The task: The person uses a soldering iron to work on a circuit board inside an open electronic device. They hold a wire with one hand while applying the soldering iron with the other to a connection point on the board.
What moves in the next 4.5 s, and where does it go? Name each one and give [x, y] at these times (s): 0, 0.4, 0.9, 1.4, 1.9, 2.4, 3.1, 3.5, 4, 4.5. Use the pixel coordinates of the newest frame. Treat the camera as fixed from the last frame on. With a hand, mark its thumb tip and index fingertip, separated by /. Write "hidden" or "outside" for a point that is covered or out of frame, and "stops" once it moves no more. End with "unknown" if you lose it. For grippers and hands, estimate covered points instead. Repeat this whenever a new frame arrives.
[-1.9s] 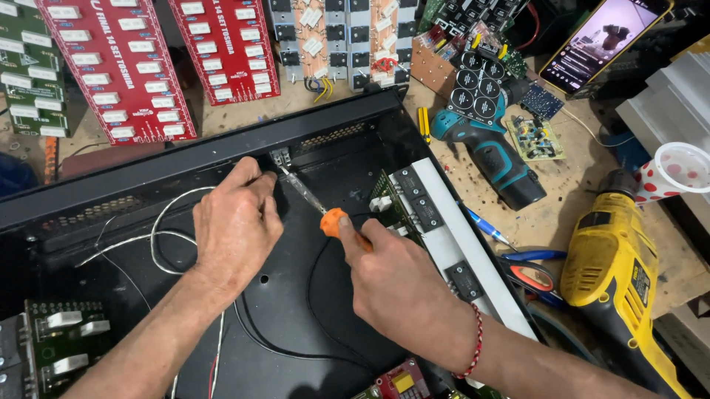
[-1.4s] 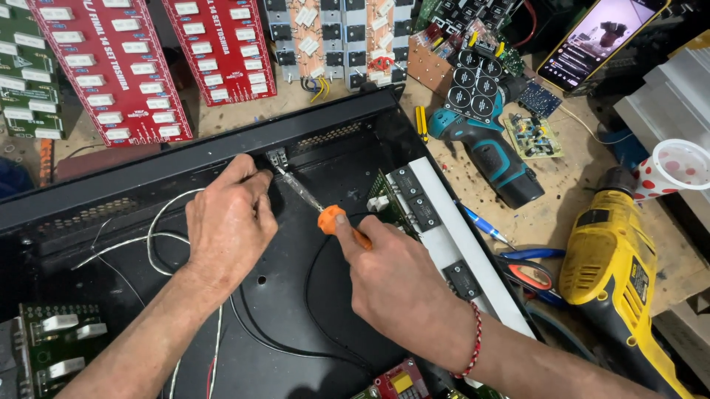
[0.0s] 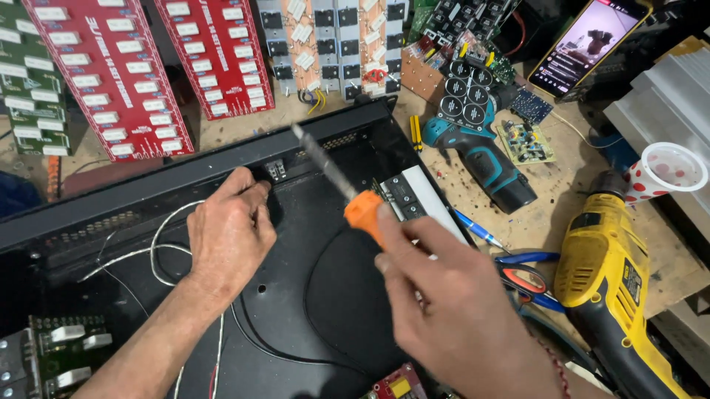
orange-handled soldering iron: [365, 211] [458, 127] [480, 118] [511, 107] [509, 107] [355, 237] [327, 233] [326, 229] [325, 230] [325, 235]
left hand: [258, 208]/[269, 193] [256, 208]/[263, 201] [256, 206]/[265, 191] [260, 205]/[264, 189] [249, 201]/[255, 192] [246, 199]/[251, 204] [243, 204]/[245, 211] [245, 202]/[246, 210] [256, 205]/[254, 220] [259, 210]/[263, 215]
right hand: [384, 264]/[369, 214] [458, 194]/[473, 135] [477, 181]/[495, 126] [506, 171]/[535, 114] [501, 172]/[530, 113] [375, 280]/[363, 218] [340, 269]/[335, 228] [340, 264]/[334, 225] [340, 267]/[332, 227] [344, 271]/[333, 232]

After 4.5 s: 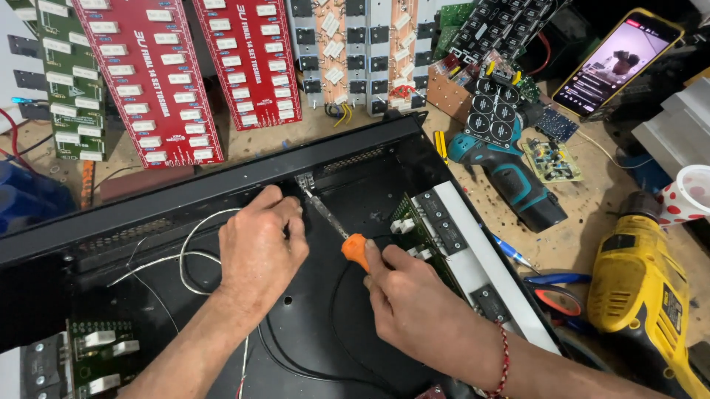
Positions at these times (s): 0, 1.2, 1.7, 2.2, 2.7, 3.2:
left hand: [289, 222]/[293, 227] [292, 213]/[298, 179] [283, 214]/[296, 180] [284, 208]/[288, 197] [280, 210]/[285, 197] [278, 211]/[284, 197]
right hand: [373, 286]/[362, 246] [380, 292]/[368, 270] [372, 284]/[362, 245] [373, 285]/[361, 243] [373, 283]/[362, 239] [383, 296]/[371, 251]

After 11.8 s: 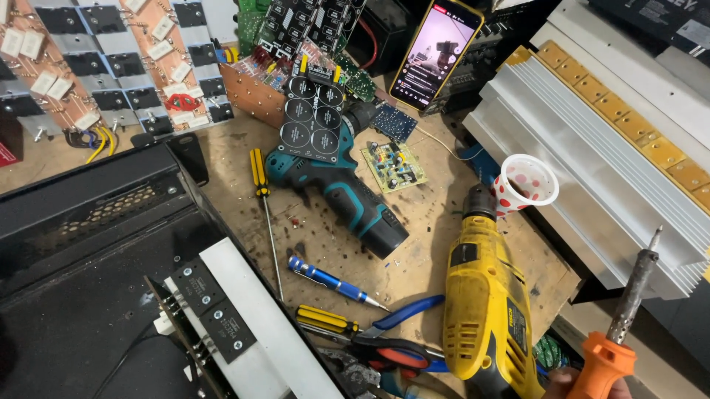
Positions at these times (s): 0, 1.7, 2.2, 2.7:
orange-handled soldering iron: [608, 355] [624, 342] [595, 353] [578, 338]
right hand: [619, 349]/[603, 351] [599, 380]/[576, 346] [572, 392]/[551, 364] [557, 374]/[542, 345]

